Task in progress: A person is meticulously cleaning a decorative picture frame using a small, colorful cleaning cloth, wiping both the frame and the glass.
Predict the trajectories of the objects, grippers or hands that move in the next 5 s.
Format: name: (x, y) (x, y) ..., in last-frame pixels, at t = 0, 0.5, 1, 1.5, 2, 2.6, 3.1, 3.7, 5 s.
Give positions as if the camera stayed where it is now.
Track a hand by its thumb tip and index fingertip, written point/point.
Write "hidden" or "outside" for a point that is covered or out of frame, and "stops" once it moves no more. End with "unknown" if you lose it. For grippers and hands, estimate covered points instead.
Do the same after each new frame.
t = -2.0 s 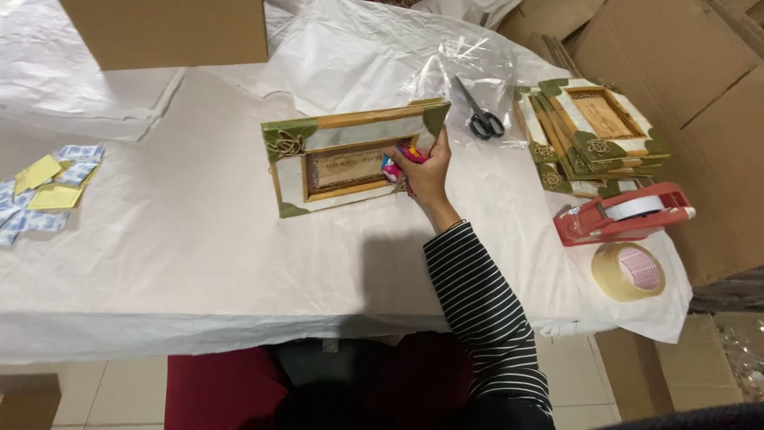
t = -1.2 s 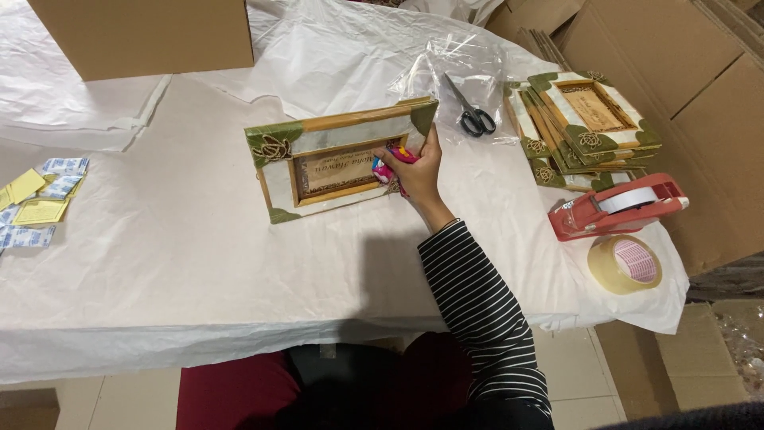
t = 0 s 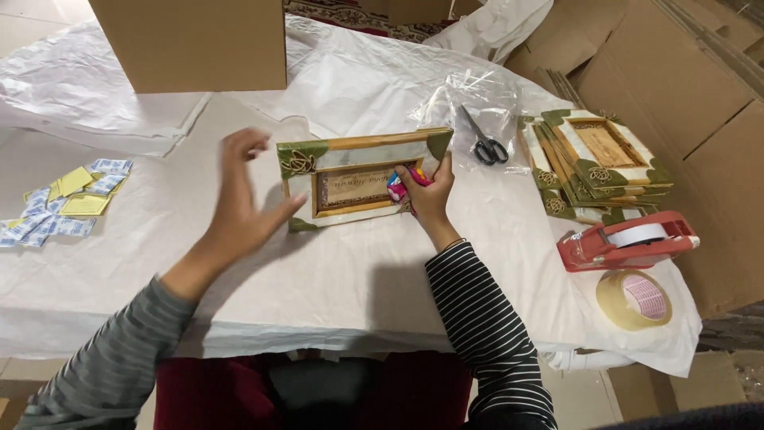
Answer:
white and green decorative picture frame: (363, 180) (357, 174) (350, 172) (349, 178) (350, 177) (352, 179) (360, 180) (355, 181) (351, 182)
small colorful cleaning cloth: (405, 183) (407, 180) (395, 173) (306, 144) (400, 155) (422, 144) (478, 127) (389, 148) (337, 140)
left hand: (304, 195)/(266, 137) (326, 169)/(313, 165) (317, 163)/(301, 149) (312, 172)/(300, 160) (312, 174)/(302, 165) stops
right hand: (390, 165)/(422, 150) (397, 169)/(430, 152) (388, 163)/(404, 165) (288, 124)/(279, 114) (404, 140)/(400, 136) (412, 136)/(418, 130) (483, 99)/(488, 109) (371, 159)/(379, 142) (327, 151)/(311, 138)

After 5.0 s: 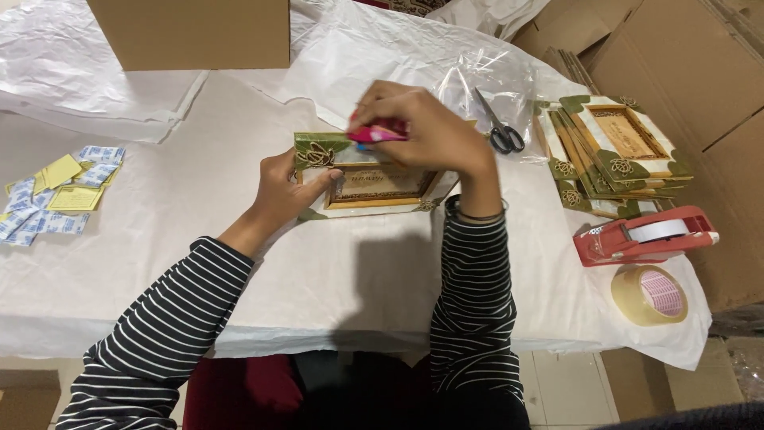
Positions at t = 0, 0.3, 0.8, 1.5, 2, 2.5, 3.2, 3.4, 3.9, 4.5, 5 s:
small colorful cleaning cloth: (375, 135) (449, 130) (511, 113) (377, 141) (425, 141) (458, 141) (446, 141) (443, 138) (380, 140) (439, 143) (474, 142)
right hand: (363, 147)/(345, 132) (458, 141)/(423, 133) (500, 107)/(494, 93) (366, 147)/(365, 129) (420, 149)/(416, 128) (458, 150)/(452, 136) (445, 148)/(441, 133) (438, 147)/(433, 132) (374, 145)/(366, 129) (438, 150)/(433, 134) (471, 147)/(469, 132)

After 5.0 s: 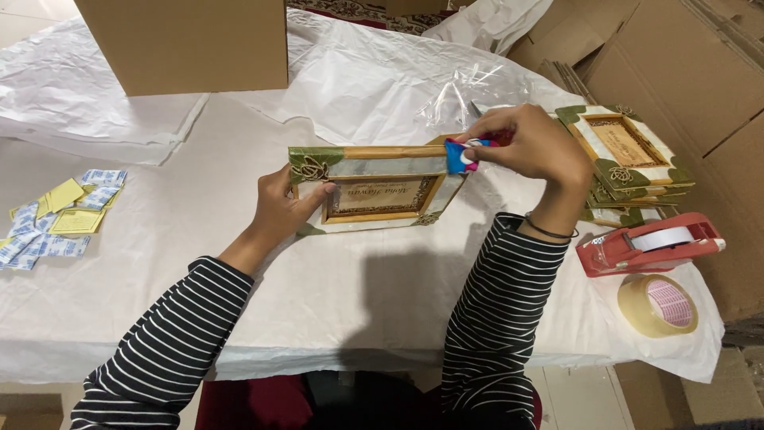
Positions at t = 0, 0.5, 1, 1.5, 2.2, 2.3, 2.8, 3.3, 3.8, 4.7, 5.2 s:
small colorful cleaning cloth: (468, 153) (368, 155) (431, 156) (343, 151) (426, 150) (412, 152) (417, 155) (439, 152) (409, 170) (402, 161) (429, 124)
right hand: (465, 158)/(463, 144) (359, 158)/(356, 147) (431, 155)/(427, 146) (336, 147)/(330, 140) (424, 153)/(416, 143) (409, 150)/(402, 140) (415, 157)/(408, 147) (432, 159)/(426, 151) (405, 169)/(396, 160) (396, 163)/(385, 153) (424, 143)/(422, 117)

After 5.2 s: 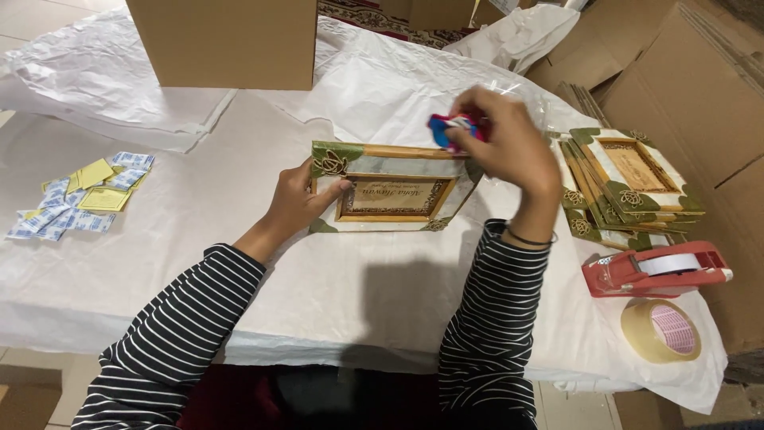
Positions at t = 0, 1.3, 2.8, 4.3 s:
small colorful cleaning cloth: (455, 130) (447, 149) (462, 151) (351, 144)
right hand: (449, 148)/(448, 123) (444, 158)/(437, 148) (459, 159)/(455, 150) (354, 150)/(339, 141)

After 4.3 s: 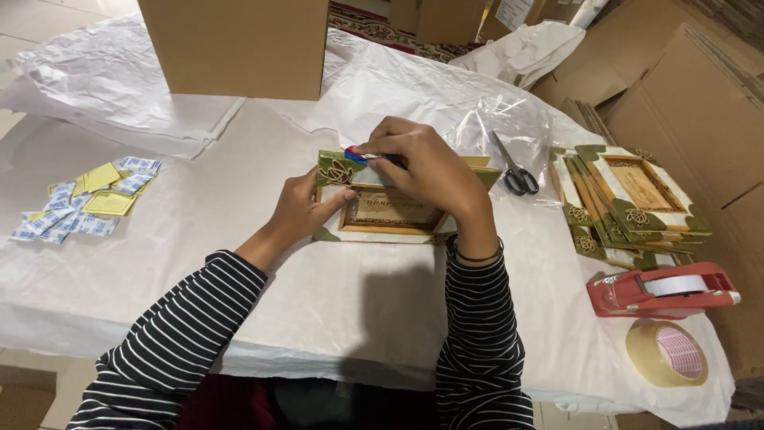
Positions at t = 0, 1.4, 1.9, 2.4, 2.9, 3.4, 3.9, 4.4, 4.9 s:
white and green decorative picture frame: (399, 201) (399, 205) (395, 204) (395, 203) (400, 200) (382, 191) (382, 180) (428, 161) (414, 203)
small colorful cleaning cloth: (368, 156) (453, 165) (342, 158) (413, 166) (499, 163) (514, 160) (476, 148) (499, 102) (432, 139)
left hand: (354, 193)/(341, 180) (355, 195)/(344, 183) (346, 196)/(336, 183) (347, 196)/(336, 183) (351, 189)/(345, 175) (330, 170)/(330, 160) (319, 166)/(321, 160) (363, 204)/(367, 194) (366, 230)/(371, 193)
right hand: (371, 162)/(355, 153) (456, 174)/(439, 167) (348, 166)/(338, 157) (412, 176)/(401, 166) (499, 176)/(492, 164) (510, 160)/(509, 150) (470, 138)/(474, 126) (493, 106)/(494, 96) (443, 152)/(430, 138)

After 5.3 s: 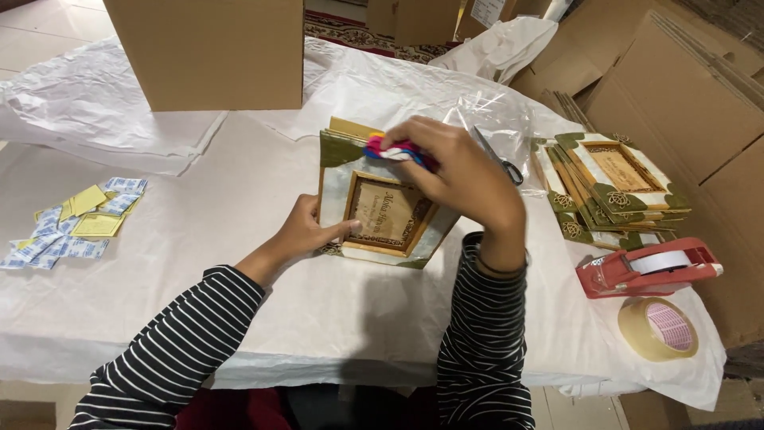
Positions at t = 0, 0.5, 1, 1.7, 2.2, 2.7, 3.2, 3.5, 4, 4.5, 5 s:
small colorful cleaning cloth: (395, 150) (476, 170) (417, 158) (319, 140) (437, 163) (484, 168) (417, 159) (370, 152) (333, 141) (415, 161) (499, 176)
left hand: (369, 228)/(347, 230) (373, 228)/(345, 231) (367, 227)/(344, 230) (354, 228)/(335, 229) (361, 226)/(342, 231) (361, 225)/(359, 210) (357, 227)/(356, 206) (362, 226)/(352, 214) (357, 226)/(333, 230) (359, 229)/(338, 232) (359, 228)/(351, 222)
right hand: (399, 165)/(383, 150) (476, 180)/(465, 163) (416, 167)/(402, 154) (337, 158)/(316, 130) (437, 175)/(417, 158) (473, 173)/(457, 159) (416, 169)/(394, 151) (384, 166)/(357, 147) (352, 157)/(327, 137) (419, 174)/(393, 156) (499, 180)/(472, 167)

